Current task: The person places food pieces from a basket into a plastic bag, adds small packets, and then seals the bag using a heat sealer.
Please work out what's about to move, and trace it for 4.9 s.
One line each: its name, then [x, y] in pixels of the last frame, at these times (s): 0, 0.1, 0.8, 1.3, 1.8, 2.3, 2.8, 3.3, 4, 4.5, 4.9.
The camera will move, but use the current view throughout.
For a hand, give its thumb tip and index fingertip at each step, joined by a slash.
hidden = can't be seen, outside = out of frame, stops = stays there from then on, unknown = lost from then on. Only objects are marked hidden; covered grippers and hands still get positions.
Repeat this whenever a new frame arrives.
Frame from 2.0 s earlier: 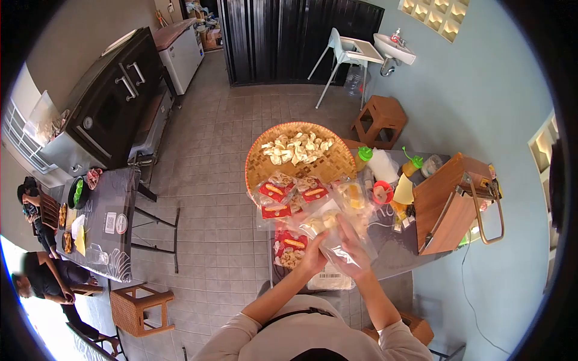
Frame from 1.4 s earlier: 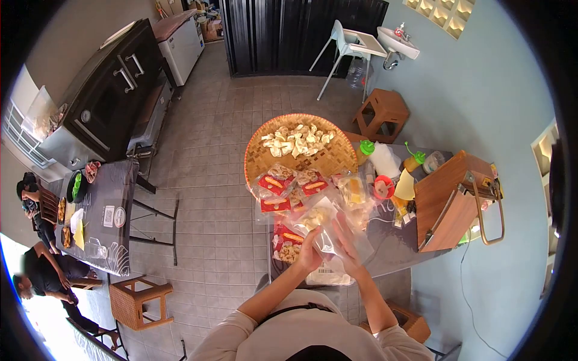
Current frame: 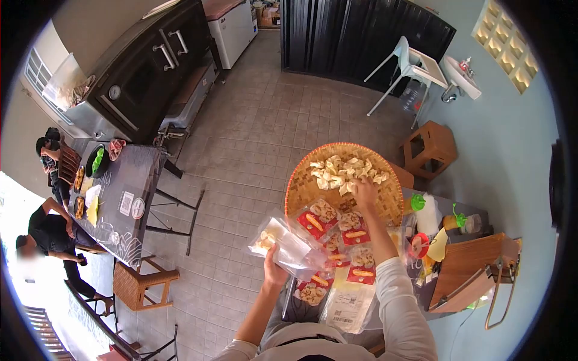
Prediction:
clear plastic bag: [288, 247] [293, 247] [345, 259] [367, 295] [370, 305] [359, 293] [306, 251] [300, 243] [343, 250] [363, 275] [369, 282]
handful of pale chips: [356, 185] [361, 188] [381, 293] [376, 295] [377, 286] hidden hidden hidden hidden hidden hidden
handful of pale chips: hidden hidden hidden hidden hidden hidden hidden [355, 186] [393, 277] [376, 296] [363, 303]
left hand: [273, 246]/[279, 235] [278, 246]/[285, 236] [330, 259]/[342, 251] [360, 294]/[371, 288] [361, 306]/[370, 303] [346, 291]/[357, 290] [289, 252]/[300, 244] [287, 246]/[294, 235] [328, 255]/[341, 248] [351, 281]/[363, 274] [357, 290]/[370, 288]
right hand: [358, 185]/[356, 180] [363, 187]/[363, 182] [388, 294]/[384, 290] [375, 322]/[382, 294] [367, 315]/[381, 288] [354, 310]/[366, 287] [369, 229]/[368, 217] [351, 188]/[354, 185] [399, 282]/[402, 282] [381, 303]/[384, 302] [373, 313]/[374, 299]

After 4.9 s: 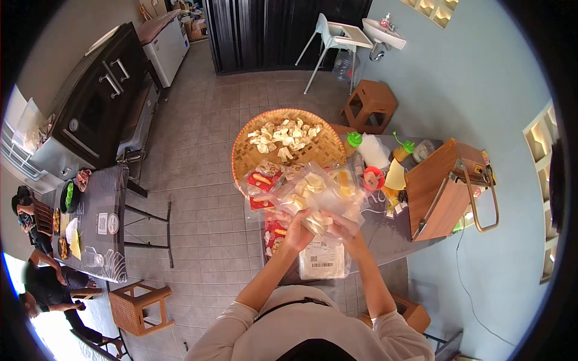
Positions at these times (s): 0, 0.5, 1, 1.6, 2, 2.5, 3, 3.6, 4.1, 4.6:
clear plastic bag: [314, 199] [314, 197] [307, 198] [248, 188] [251, 186] [268, 184] [295, 191] [306, 202] [309, 207] [300, 205]
handful of pale chips: [317, 220] [313, 212] [293, 206] hidden hidden hidden hidden hidden hidden hidden
handful of pale chips: [285, 153] [285, 153] [285, 153] [285, 153] [286, 148] [319, 179] [319, 205] [305, 209] hidden hidden
left hand: [307, 210]/[320, 207] [297, 205]/[315, 200] [299, 211]/[313, 205] [233, 192]/[240, 183] [241, 190]/[247, 184] [256, 187]/[264, 180] [294, 204]/[305, 196] [304, 220]/[314, 208] [301, 220]/[315, 215] [291, 219]/[300, 210]
right hand: [332, 227]/[326, 214] [334, 224]/[327, 210] [317, 223]/[310, 215] [300, 158]/[297, 154] [282, 156]/[283, 151] [318, 182]/[321, 174] [326, 207]/[330, 199] [322, 221]/[320, 206] [317, 227]/[313, 208] [307, 224]/[301, 206]

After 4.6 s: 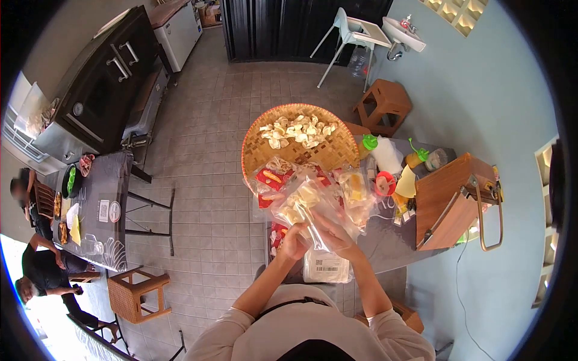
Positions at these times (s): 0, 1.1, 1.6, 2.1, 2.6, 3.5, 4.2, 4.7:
clear plastic bag: [312, 211] [258, 195] [267, 195] [282, 203] [307, 211] [307, 216] [307, 214] [315, 216]
handful of pale chips: hidden [311, 138] [318, 137] [347, 180] [326, 226] [317, 224] hidden hidden
left hand: [302, 225]/[311, 215] [250, 199]/[254, 189] [259, 199]/[263, 189] [273, 210]/[281, 198] [297, 220]/[307, 209] [304, 232]/[312, 218] [299, 229]/[311, 217] [307, 234]/[318, 223]
right hand: [319, 232]/[314, 213] [311, 146]/[307, 141] [320, 144]/[323, 138] [356, 181]/[357, 169] [330, 236]/[331, 220] [328, 243]/[329, 213] [333, 244]/[329, 221] [340, 246]/[338, 224]

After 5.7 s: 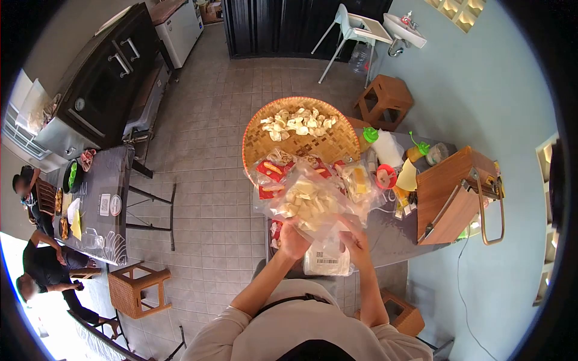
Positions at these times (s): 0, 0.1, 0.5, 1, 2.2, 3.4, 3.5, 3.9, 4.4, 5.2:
clear plastic bag: [310, 204] [299, 198] [257, 189] [245, 182] [300, 194] [230, 180] [229, 181] [239, 181] [254, 180] [294, 192]
handful of pale chips: hidden hidden hidden [315, 128] [304, 218] hidden hidden hidden hidden hidden
handful of pale chips: hidden hidden hidden hidden hidden [275, 134] [275, 134] [287, 135] [316, 160] [305, 215]
left hand: [294, 217]/[311, 202] [287, 213]/[297, 199] [248, 199]/[253, 186] [238, 192]/[242, 181] [290, 209]/[302, 198] [212, 194]/[220, 174] [212, 193]/[219, 176] [223, 191]/[230, 179] [236, 192]/[245, 178] [280, 208]/[290, 190]
right hand: [340, 236]/[335, 219] [341, 230]/[341, 211] [324, 171]/[325, 157] [312, 134]/[315, 126] [313, 227]/[308, 214] [273, 139]/[280, 137] [273, 136]/[281, 135] [285, 135]/[288, 135] [321, 162]/[315, 151] [319, 233]/[304, 218]

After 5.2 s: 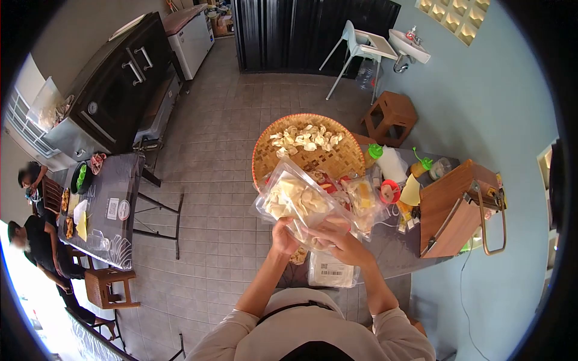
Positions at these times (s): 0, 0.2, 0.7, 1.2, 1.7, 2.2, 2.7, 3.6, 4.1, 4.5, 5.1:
clear plastic bag: [302, 204] [300, 204] [305, 207] [307, 208] [308, 208] [307, 210] [317, 223] [317, 224] [318, 223] [317, 222] [323, 227]
left hand: [288, 219]/[298, 203] [284, 217]/[295, 200] [293, 219]/[303, 201] [297, 223]/[306, 206] [300, 223]/[310, 208] [297, 221]/[307, 208] [316, 238]/[325, 227] [303, 232]/[323, 219] [304, 233]/[319, 218] [305, 234]/[317, 219] [313, 247]/[323, 224]
right hand: [324, 243]/[311, 228] [327, 239]/[317, 225] [330, 232]/[327, 215] [328, 235]/[320, 218] [331, 233]/[324, 217] [368, 230]/[366, 216] [329, 234]/[331, 213] [320, 255]/[316, 242] [336, 241]/[335, 223] [343, 245]/[338, 234] [354, 238]/[357, 220]

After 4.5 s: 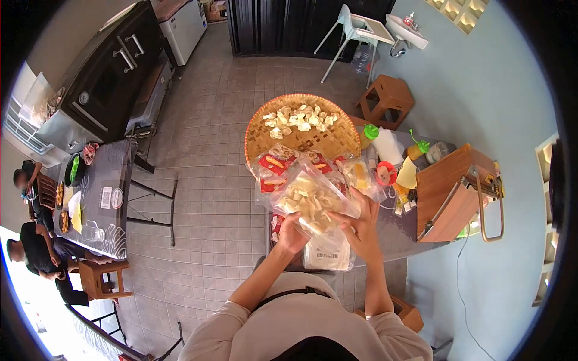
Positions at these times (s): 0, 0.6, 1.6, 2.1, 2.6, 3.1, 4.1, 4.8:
clear plastic bag: [312, 200] [318, 206] [320, 204] [322, 205] [319, 205] [326, 208] [385, 213] [389, 231]
left hand: [299, 213]/[311, 198] [307, 227]/[317, 203] [318, 229]/[327, 211] [317, 231]/[327, 218] [318, 229]/[324, 218] [320, 230]/[331, 225] [344, 223]/[365, 219] [363, 234]/[366, 229]
right hand: [339, 224]/[333, 213] [350, 217]/[353, 199] [334, 229]/[358, 190] [327, 235]/[335, 205] [320, 247]/[322, 220] [311, 239]/[316, 211] [401, 224]/[402, 220] [427, 230]/[424, 226]

